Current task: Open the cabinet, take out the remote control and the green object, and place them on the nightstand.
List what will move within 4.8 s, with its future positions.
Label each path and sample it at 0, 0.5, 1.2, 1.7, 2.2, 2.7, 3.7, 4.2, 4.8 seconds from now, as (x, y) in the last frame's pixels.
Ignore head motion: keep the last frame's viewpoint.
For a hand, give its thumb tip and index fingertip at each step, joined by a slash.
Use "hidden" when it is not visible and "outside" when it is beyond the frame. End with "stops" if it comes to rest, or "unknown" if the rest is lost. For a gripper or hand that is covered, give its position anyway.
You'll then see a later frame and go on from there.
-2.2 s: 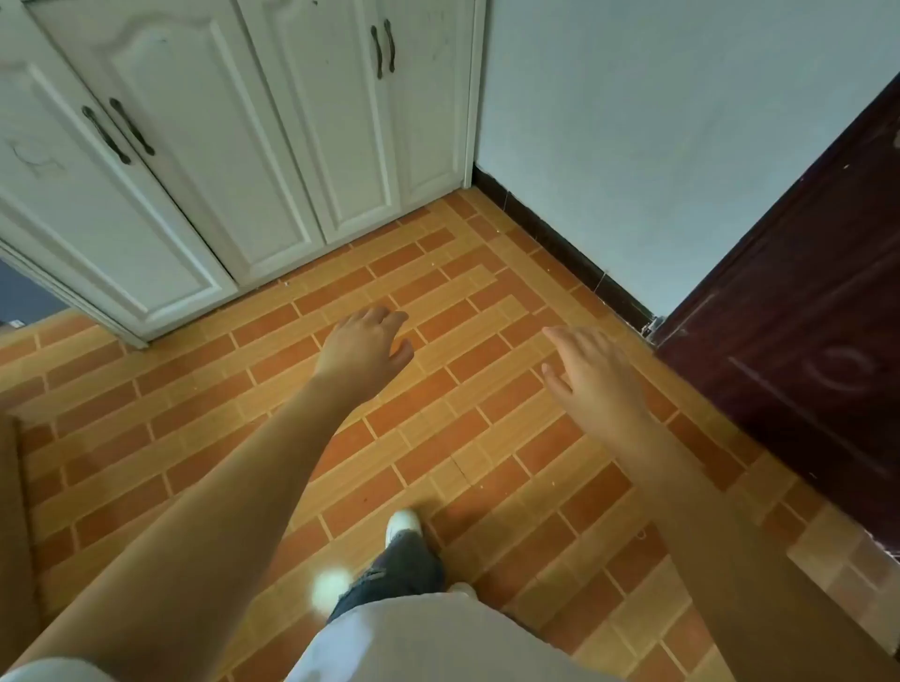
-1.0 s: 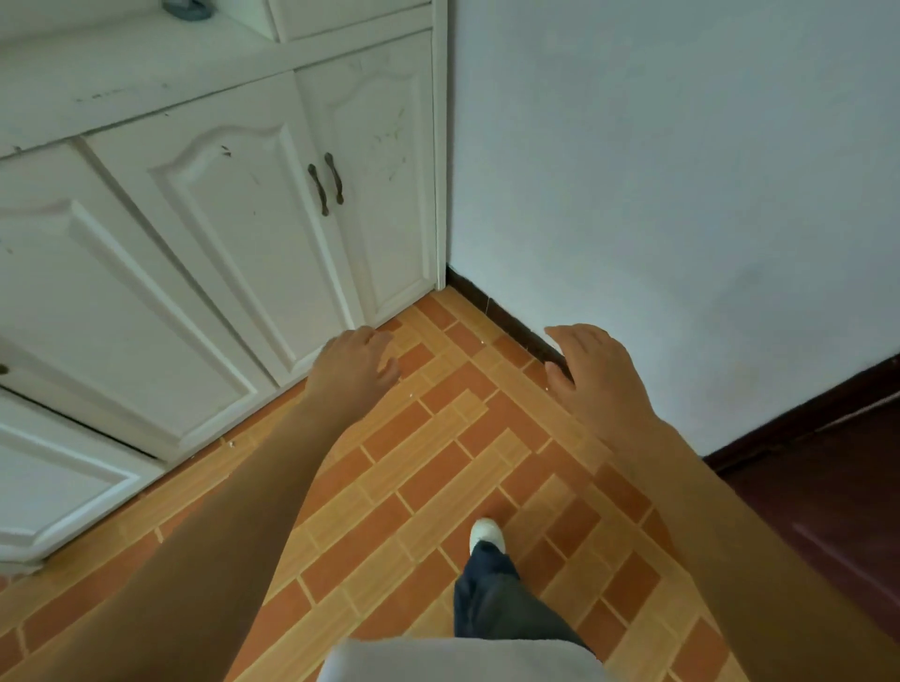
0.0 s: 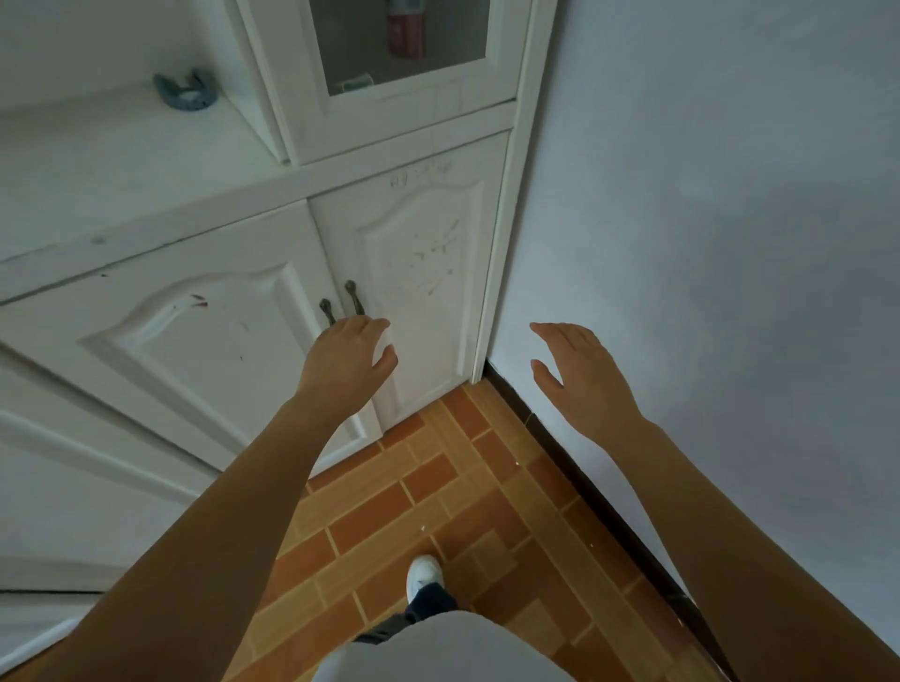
white cabinet door with glass pane: (405, 59) (405, 59) (405, 59) (405, 59) (405, 59) outside outside outside outside
left hand: (388, 343)/(383, 321) (344, 264)/(337, 244) (229, 65)/(207, 26) (261, 123)/(208, 40) (294, 187)/(254, 125) (293, 184)/(253, 120) stops
right hand: (535, 361)/(536, 328) (474, 265)/(473, 233) outside outside outside outside outside outside outside

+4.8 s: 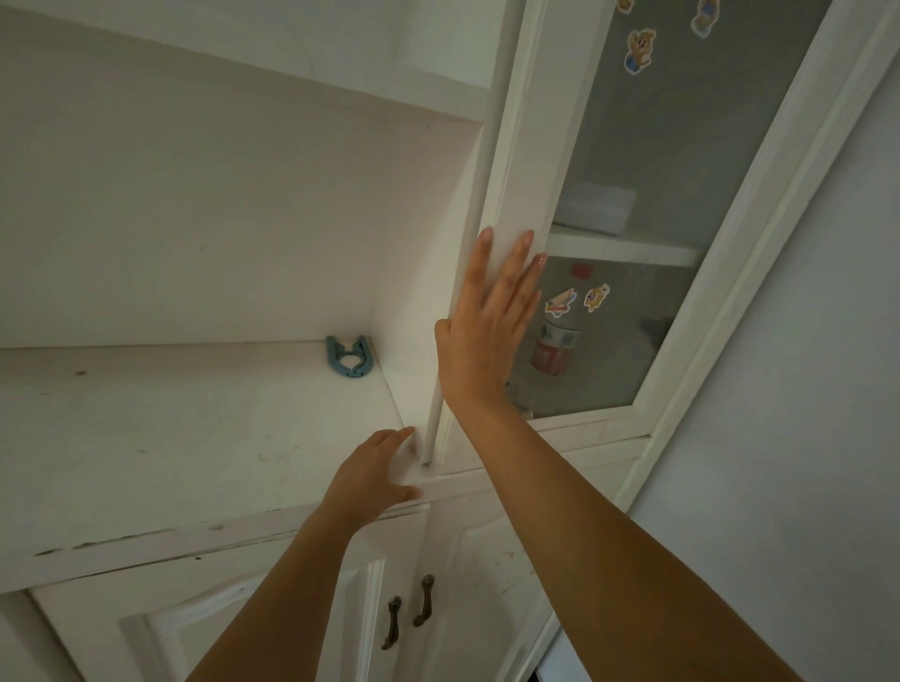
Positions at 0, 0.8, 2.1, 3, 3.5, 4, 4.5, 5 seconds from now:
white cabinet door with glass pane: (654, 218) (684, 231) (802, 261) outside outside outside (800, 367) (800, 367)
left hand: (428, 485)/(411, 420) (426, 491)/(415, 428) (519, 547)/(542, 491) (770, 650)/(797, 576) (859, 665)/(891, 591) (779, 596)/(795, 533) (539, 467)/(534, 425) (518, 444)/(512, 409)
right hand: (462, 315)/(495, 231) (492, 347)/(533, 251) (627, 439)/(796, 328) outside outside outside (695, 470)/(692, 431) (618, 436)/(619, 404)

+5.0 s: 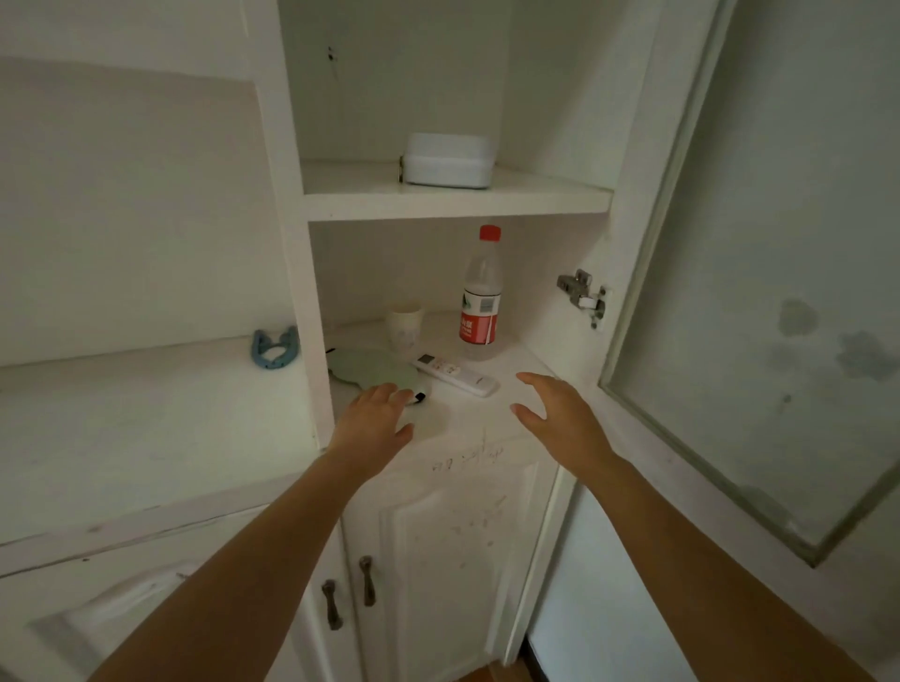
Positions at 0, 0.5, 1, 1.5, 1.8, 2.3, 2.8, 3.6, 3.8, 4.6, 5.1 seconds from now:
white remote control: (456, 374) (456, 374) (452, 372) (468, 377) (483, 378) (523, 416) (591, 605) hidden hidden hidden hidden
green cloud-shaped eye mask: (374, 373) (374, 373) (374, 366) (375, 363) (387, 373) (407, 426) outside hidden hidden hidden hidden
left hand: (414, 420)/(413, 385) (416, 398)/(397, 370) (416, 392)/(396, 385) (381, 388)/(391, 358) (383, 395)/(394, 364) (396, 465)/(409, 437) outside/(410, 662) unknown
right hand: (512, 402)/(519, 368) (480, 382)/(486, 357) (466, 387)/(475, 369) (484, 392)/(496, 362) (498, 399)/(515, 365) (541, 449)/(562, 411) (638, 667)/(642, 582) unknown

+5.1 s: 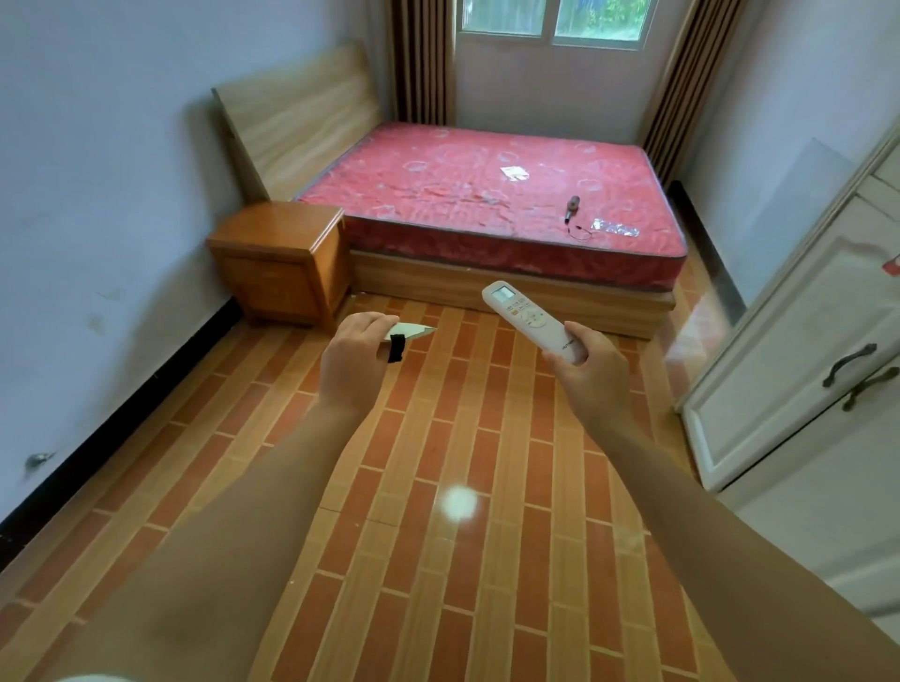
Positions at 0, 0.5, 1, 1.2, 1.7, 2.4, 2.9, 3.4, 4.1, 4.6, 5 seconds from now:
white remote control: (534, 322) (555, 291) (522, 222) (513, 206) (495, 168) (450, 135) (415, 124) (367, 121) (304, 142) (287, 164) (281, 196)
green cloud-shaped eye mask: (404, 333) (445, 299) (441, 231) (439, 217) (436, 181) (400, 146) (371, 139) (331, 138) (267, 160) (256, 181) (256, 214)
left hand: (380, 340)/(387, 315) (433, 301)/(435, 281) (429, 225)/(434, 212) (428, 211)/(433, 199) (431, 174)/(434, 162) (396, 137)/(397, 128) (370, 127)/(369, 119) (337, 122)/(332, 117) (272, 142)/(264, 137) (257, 166)/(250, 161) (262, 201)/(254, 197)
right hand: (548, 348)/(569, 316) (569, 306)/(584, 281) (526, 226)/(540, 210) (518, 208)/(530, 194) (501, 165)/(509, 155) (456, 130)/(461, 122) (423, 118)/(424, 110) (380, 111)/(377, 105) (315, 127)/(309, 124) (294, 148)/(290, 146) (289, 180)/(284, 180)

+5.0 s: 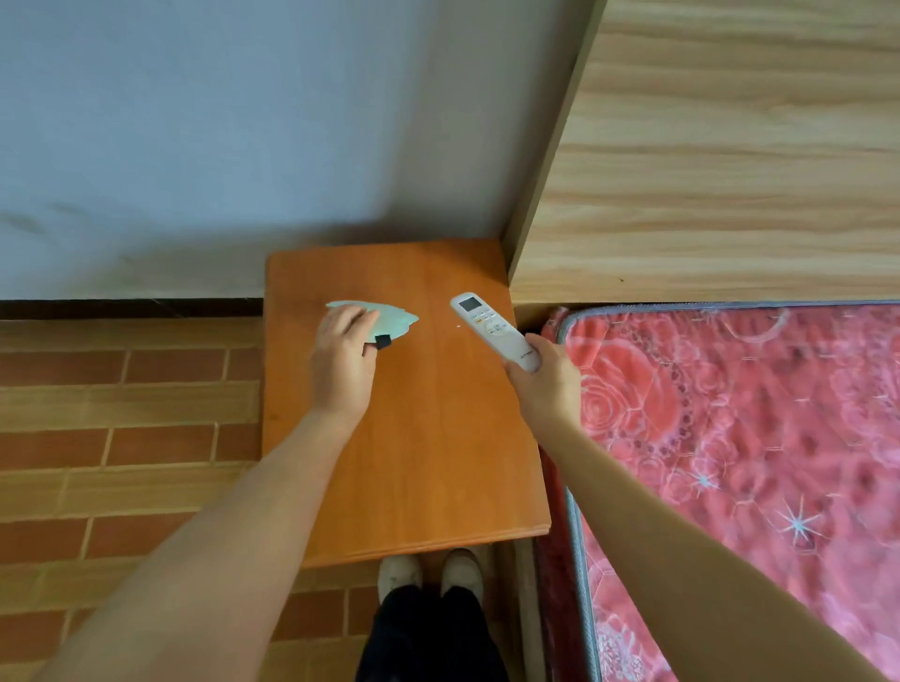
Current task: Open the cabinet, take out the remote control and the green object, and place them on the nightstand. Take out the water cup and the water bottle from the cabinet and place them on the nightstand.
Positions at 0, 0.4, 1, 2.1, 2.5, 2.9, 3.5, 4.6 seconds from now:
white remote control: (495, 332) (484, 349) (475, 329) (474, 343) (474, 343) hidden hidden hidden
green cloud-shaped eye mask: (377, 321) (382, 342) (401, 332) (404, 338) (404, 338) hidden hidden hidden
left hand: (359, 347)/(365, 314) (387, 394)/(389, 353) (414, 388)/(411, 341) (244, 319)/(243, 257) outside unknown
right hand: (513, 361)/(520, 337) (497, 374)/(509, 347) (468, 358)/(498, 347) (443, 266)/(426, 215) (2, 428)/outside unknown

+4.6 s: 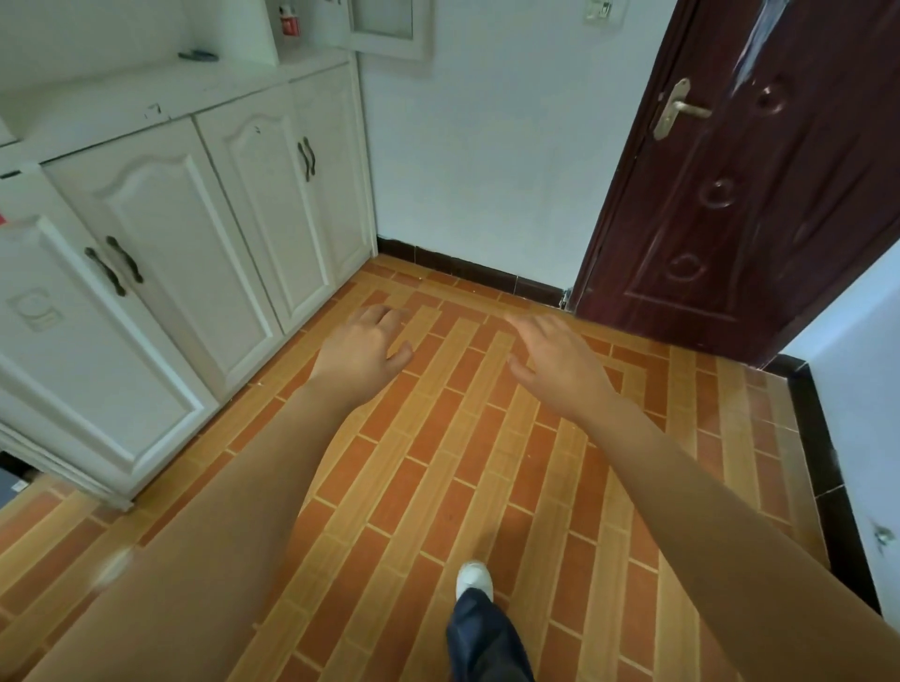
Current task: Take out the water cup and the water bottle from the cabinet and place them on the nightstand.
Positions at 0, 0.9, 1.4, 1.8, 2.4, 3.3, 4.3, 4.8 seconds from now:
left hand: (410, 339)/(405, 306) (419, 197)/(412, 183) (396, 151)/(392, 143) (393, 130)/(388, 124) (374, 106)/(366, 102) (330, 67)/(323, 60) (288, 45)/(270, 36) (272, 41)/(247, 34)
right hand: (507, 350)/(505, 310) (480, 199)/(477, 182) (450, 152)/(449, 142) (440, 129)/(438, 120) (417, 101)/(413, 93) (357, 63)/(353, 54) (311, 29)/(309, 19) (293, 27)/(291, 15)

